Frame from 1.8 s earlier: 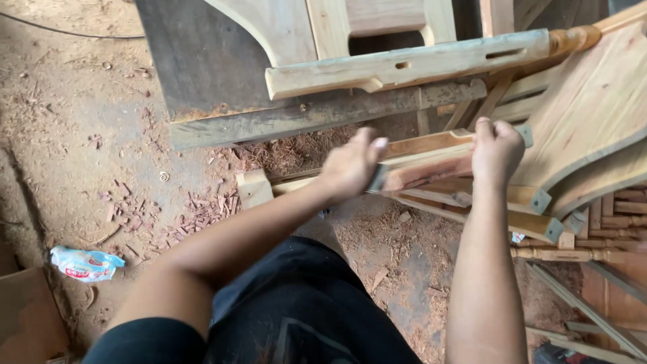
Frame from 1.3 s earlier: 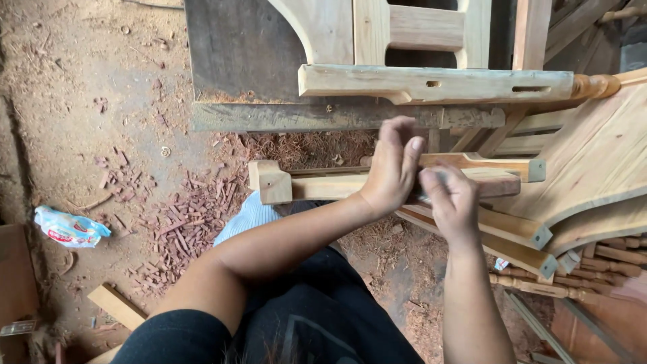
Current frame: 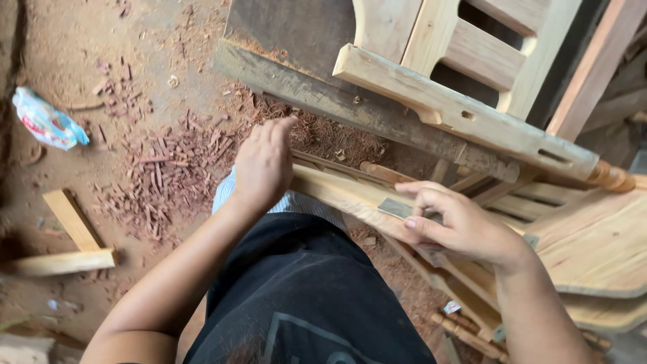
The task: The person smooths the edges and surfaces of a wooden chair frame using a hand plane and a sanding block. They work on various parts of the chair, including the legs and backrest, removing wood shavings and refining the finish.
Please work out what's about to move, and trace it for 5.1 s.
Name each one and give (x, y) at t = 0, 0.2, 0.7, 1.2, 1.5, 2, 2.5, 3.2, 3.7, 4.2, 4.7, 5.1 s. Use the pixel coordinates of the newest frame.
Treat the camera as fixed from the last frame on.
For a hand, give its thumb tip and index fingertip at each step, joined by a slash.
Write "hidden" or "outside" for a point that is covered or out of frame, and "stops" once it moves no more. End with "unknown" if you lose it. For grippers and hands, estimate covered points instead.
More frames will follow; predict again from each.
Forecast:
wooden chair frame with reddish curved top edge: (362, 200) (350, 201) (348, 212) (366, 214) (357, 208) (371, 215) (371, 209) (365, 214) (357, 215) (356, 220) (364, 216) (357, 215)
small flat gray sanding block: (396, 209) (383, 203) (366, 208) (353, 205) (381, 211) (359, 194) (378, 183) (341, 193) (293, 182) (286, 181) (311, 171) (301, 185)
left hand: (283, 138)/(289, 117) (255, 136)/(251, 111) (239, 132)/(241, 121) (242, 131)/(248, 125) (242, 129)/(248, 126) (247, 130)/(250, 125) (245, 131)/(249, 122) (215, 131)/(205, 114) (221, 136)/(206, 115) (213, 137)/(203, 115) stops
right hand: (410, 221)/(419, 224) (398, 213)/(384, 201) (353, 216)/(365, 204) (343, 201)/(351, 196) (374, 209)/(378, 207) (346, 199)/(353, 194) (365, 171)/(353, 165) (322, 188)/(335, 182) (279, 176)/(289, 171) (274, 174)/(285, 171) (298, 161)/(298, 161) (289, 195)/(305, 175)

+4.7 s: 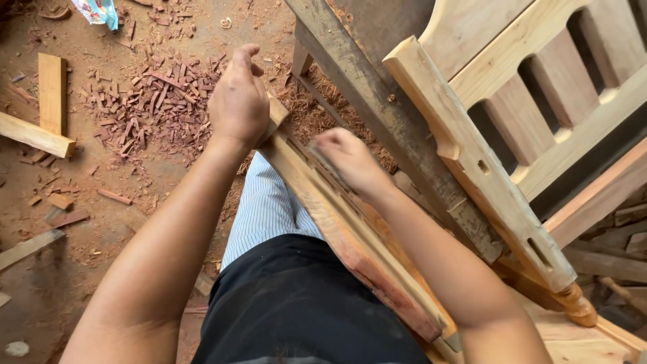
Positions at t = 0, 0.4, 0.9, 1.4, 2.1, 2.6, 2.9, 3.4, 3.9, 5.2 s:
wooden chair frame with reddish curved top edge: (349, 235) (344, 230) (339, 230) (340, 230) (349, 234) (346, 235) (346, 238) (353, 245) (402, 284) (421, 226)
small flat gray sanding block: (323, 162) (307, 167) (291, 152) (319, 191) (331, 198) (310, 183) (332, 192) (460, 279) (469, 284) (501, 227)
left hand: (248, 71)/(253, 51) (251, 70)/(253, 53) (247, 77)/(249, 55) (246, 80)/(249, 59) (244, 82)/(247, 59) (242, 84)/(247, 59) (253, 85)/(256, 62) (299, 104)/(298, 97) (389, 270)/(383, 256) (385, 163)/(395, 127)
right hand: (318, 143)/(316, 146) (290, 168)/(316, 161) (277, 152)/(301, 152) (307, 184)/(331, 183) (318, 194)/(336, 196) (295, 179)/(313, 178) (316, 190)/(330, 192) (473, 256)/(473, 250) (486, 275)/(489, 265) (477, 216)/(512, 207)

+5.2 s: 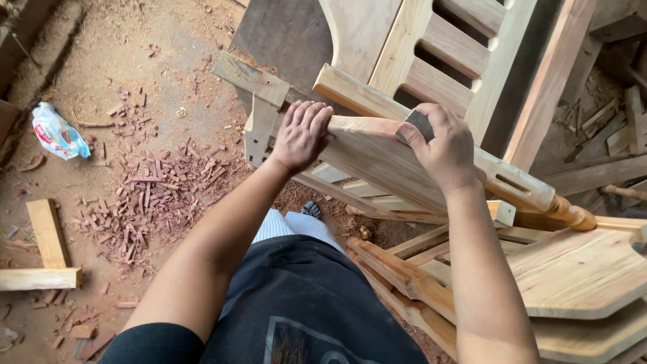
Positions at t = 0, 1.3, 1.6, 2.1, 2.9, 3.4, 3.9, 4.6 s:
wooden chair frame with reddish curved top edge: (374, 162) (331, 157) (320, 150) (314, 148) (308, 153) (315, 153) (314, 155) (325, 154)
small flat gray sanding block: (416, 127) (322, 120) (319, 120) (322, 117) (290, 113) (295, 112) (298, 114) (336, 116)
left hand: (332, 135)/(327, 106) (257, 74)/(265, 72) (259, 69)/(268, 71) (262, 70)/(271, 72) (263, 72)/(272, 72) (270, 73)/(279, 73) stops
right hand: (396, 126)/(417, 114) (317, 135)/(326, 116) (314, 128)/(329, 119) (316, 128)/(331, 119) (288, 127)/(300, 110) (291, 126)/(302, 110) (290, 126)/(302, 110) (324, 128)/(339, 113)

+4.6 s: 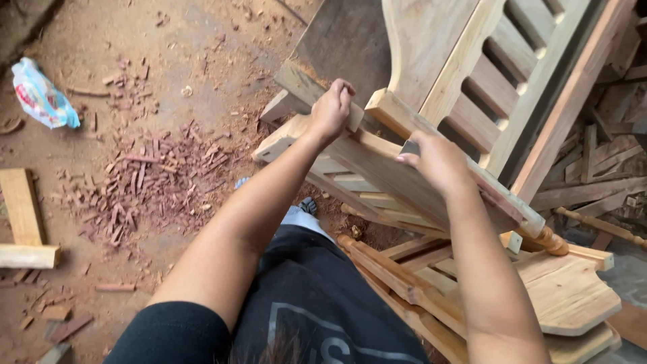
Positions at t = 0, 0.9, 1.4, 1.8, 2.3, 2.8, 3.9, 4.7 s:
wooden chair frame with reddish curved top edge: (384, 180) (383, 180) (384, 178) (382, 179) (381, 182) (381, 181) (434, 213) (434, 213)
small flat gray sanding block: (409, 150) (415, 156) (410, 148) (400, 148) (396, 147) (388, 145) (529, 314) (508, 296)
left hand: (346, 89)/(350, 90) (343, 90)/(348, 90) (345, 88)/(347, 88) (346, 90)/(348, 90) (345, 90)/(348, 91) (347, 92)/(349, 91) (443, 218)/(462, 191) (460, 229)/(476, 198)
right hand: (396, 160)/(411, 146) (404, 165)/(418, 152) (394, 159)/(409, 144) (388, 158)/(402, 147) (384, 158)/(401, 144) (382, 157)/(395, 151) (553, 303)/(550, 306) (536, 287)/(529, 285)

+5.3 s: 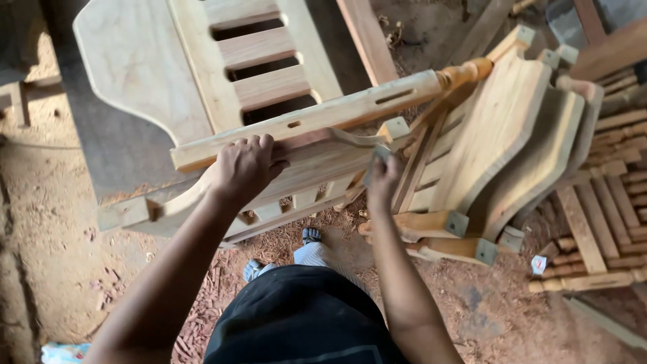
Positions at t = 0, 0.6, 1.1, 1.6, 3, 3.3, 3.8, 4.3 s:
wooden chair frame with reddish curved top edge: (293, 180) (288, 186) (291, 182) (292, 180) (291, 185) (278, 189) stops
small flat gray sanding block: (381, 155) (342, 142) (353, 141) (362, 141) hidden hidden hidden hidden
left hand: (285, 162)/(265, 144) (301, 169)/(283, 158) (301, 167)/(285, 155) (301, 166)/(284, 155) (298, 171)/(280, 162) stops
right hand: (374, 157)/(374, 153) (331, 134)/(336, 114) (358, 122)/(353, 119) (368, 119)/(366, 120) (333, 108)/(327, 109) (359, 124)/(357, 130) (353, 115)/(345, 113) (336, 117)/(334, 116)

